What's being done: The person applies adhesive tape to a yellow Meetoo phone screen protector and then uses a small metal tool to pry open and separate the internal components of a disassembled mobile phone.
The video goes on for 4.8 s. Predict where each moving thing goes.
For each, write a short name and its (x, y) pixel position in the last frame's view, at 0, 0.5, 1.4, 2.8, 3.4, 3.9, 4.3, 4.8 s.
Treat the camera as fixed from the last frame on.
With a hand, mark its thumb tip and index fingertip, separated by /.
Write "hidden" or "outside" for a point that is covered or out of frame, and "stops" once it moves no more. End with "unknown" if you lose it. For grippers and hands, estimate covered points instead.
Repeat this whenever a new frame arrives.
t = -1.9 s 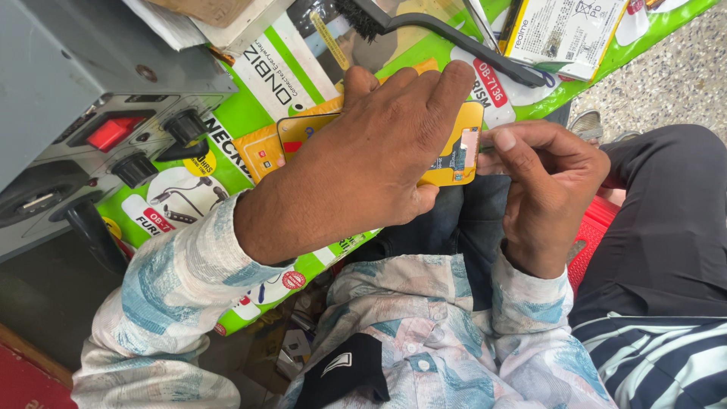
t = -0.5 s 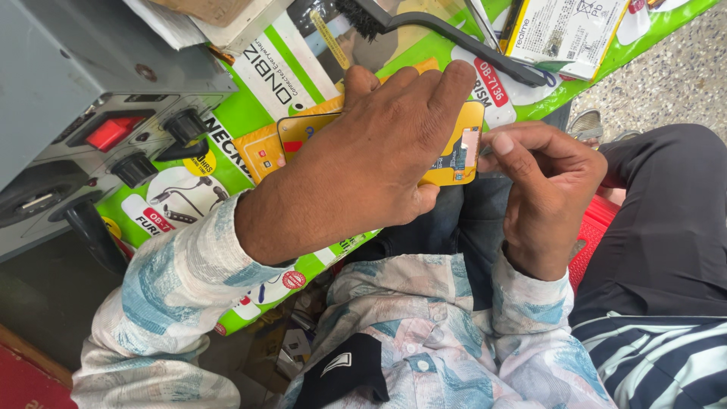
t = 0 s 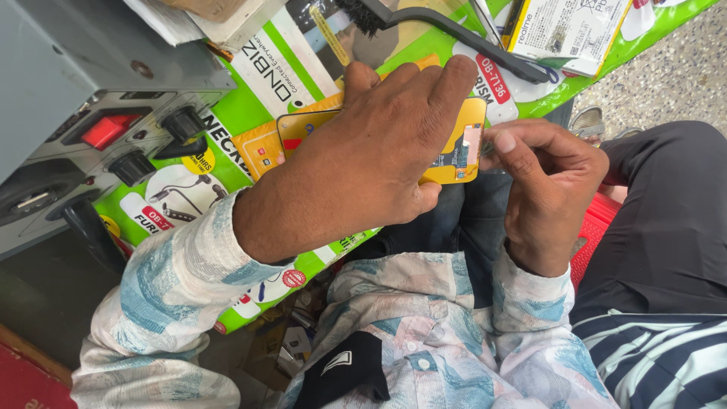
left hand: (431, 181)/(468, 67) (433, 183)/(468, 62) (434, 187)/(468, 62) (436, 193)/(466, 55) (436, 190)/(469, 56) (440, 183)/(471, 51) (442, 176)/(465, 64) (447, 176)/(473, 59)
right hand: (503, 137)/(499, 137) (508, 136)/(500, 135) (506, 142)/(497, 146) (506, 144)/(499, 148) (501, 147)/(496, 149) (512, 170)/(508, 146) (501, 157)/(509, 153) (514, 156)/(511, 148)

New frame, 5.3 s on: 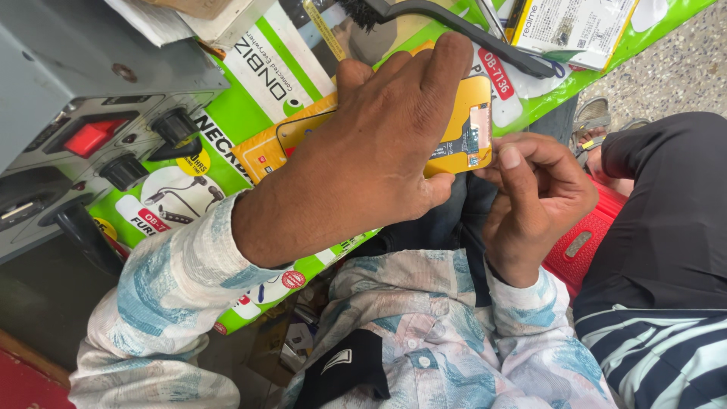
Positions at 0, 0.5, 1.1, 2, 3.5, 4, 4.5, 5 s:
right hand: (515, 150)/(513, 143) (514, 149)/(510, 145) (516, 151)/(512, 145) (514, 151)/(513, 146) (544, 125)/(531, 106) (518, 111)/(513, 102) (505, 101)/(502, 103) (503, 101)/(504, 100)

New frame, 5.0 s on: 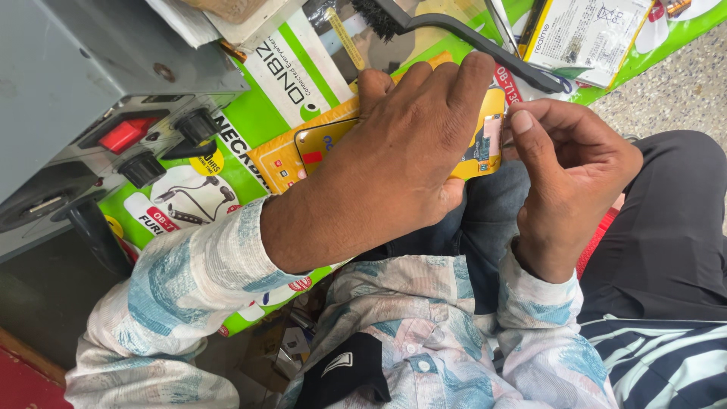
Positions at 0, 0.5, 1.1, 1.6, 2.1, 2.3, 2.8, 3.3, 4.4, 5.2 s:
left hand: (454, 180)/(486, 64) (453, 180)/(485, 63) (454, 182)/(484, 72) (451, 178)/(489, 66) (454, 178)/(487, 64) (456, 178)/(488, 66) (456, 180)/(490, 67) (459, 185)/(503, 60) (477, 144)/(521, 105) (486, 148)/(530, 111)
right hand: (520, 115)/(520, 114) (509, 122)/(516, 114) (538, 109)/(522, 106) (516, 118)/(513, 110) (516, 124)/(516, 112) (503, 126)/(512, 118) (540, 122)/(524, 117) (506, 168)/(513, 130) (517, 164)/(523, 144) (517, 166)/(524, 145)

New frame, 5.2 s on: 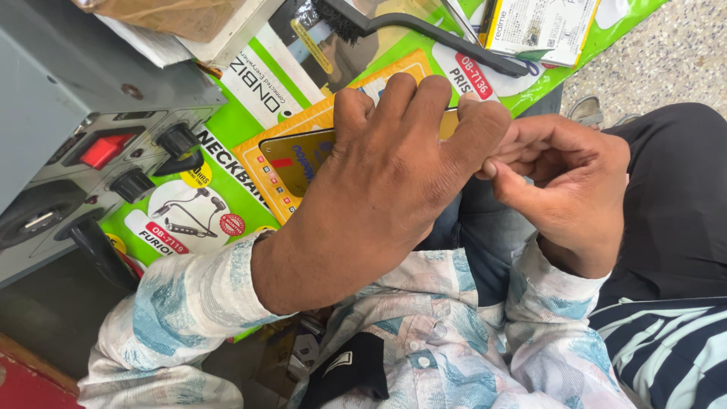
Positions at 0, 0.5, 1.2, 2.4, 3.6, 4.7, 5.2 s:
yellow Meetoo phone screen: (378, 153) (381, 154) (385, 156) (557, 348) (495, 281) (485, 270) (452, 214)
left hand: (449, 151)/(481, 111) (445, 160)/(488, 115) (452, 164)/(500, 127) unknown
right hand: (491, 164)/(496, 143) (493, 168)/(499, 137) (494, 169)/(500, 141) (674, 353)/outside (631, 292)/outside (649, 358)/outside (589, 229)/outside

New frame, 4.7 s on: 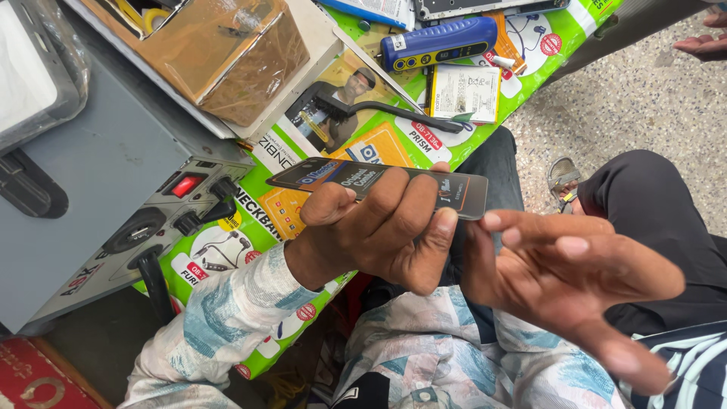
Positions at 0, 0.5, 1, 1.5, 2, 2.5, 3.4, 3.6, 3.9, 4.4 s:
yellow Meetoo phone screen: (381, 186) (377, 180) (377, 179) (413, 139) (371, 123) (349, 104) (329, 116) (336, 114) (331, 117) (333, 130)
left hand: (426, 198)/(436, 220) (423, 195)/(432, 213) (427, 189)/(437, 200) (446, 208)/(472, 199) (405, 142)/(419, 91) (334, 121)/(393, 92) (287, 99)/(389, 95) (285, 101)/(384, 95) (288, 125)/(379, 96) (313, 187)/(371, 106)
right hand: (487, 236)/(658, 336) (475, 198)/(606, 163) (443, 184)/(561, 150) (476, 151)/(495, 120) (402, 187)/(435, 127) (375, 192)/(435, 133) (407, 224)/(444, 148) (387, 230)/(443, 148) (378, 235)/(436, 148) (383, 236)/(422, 149)

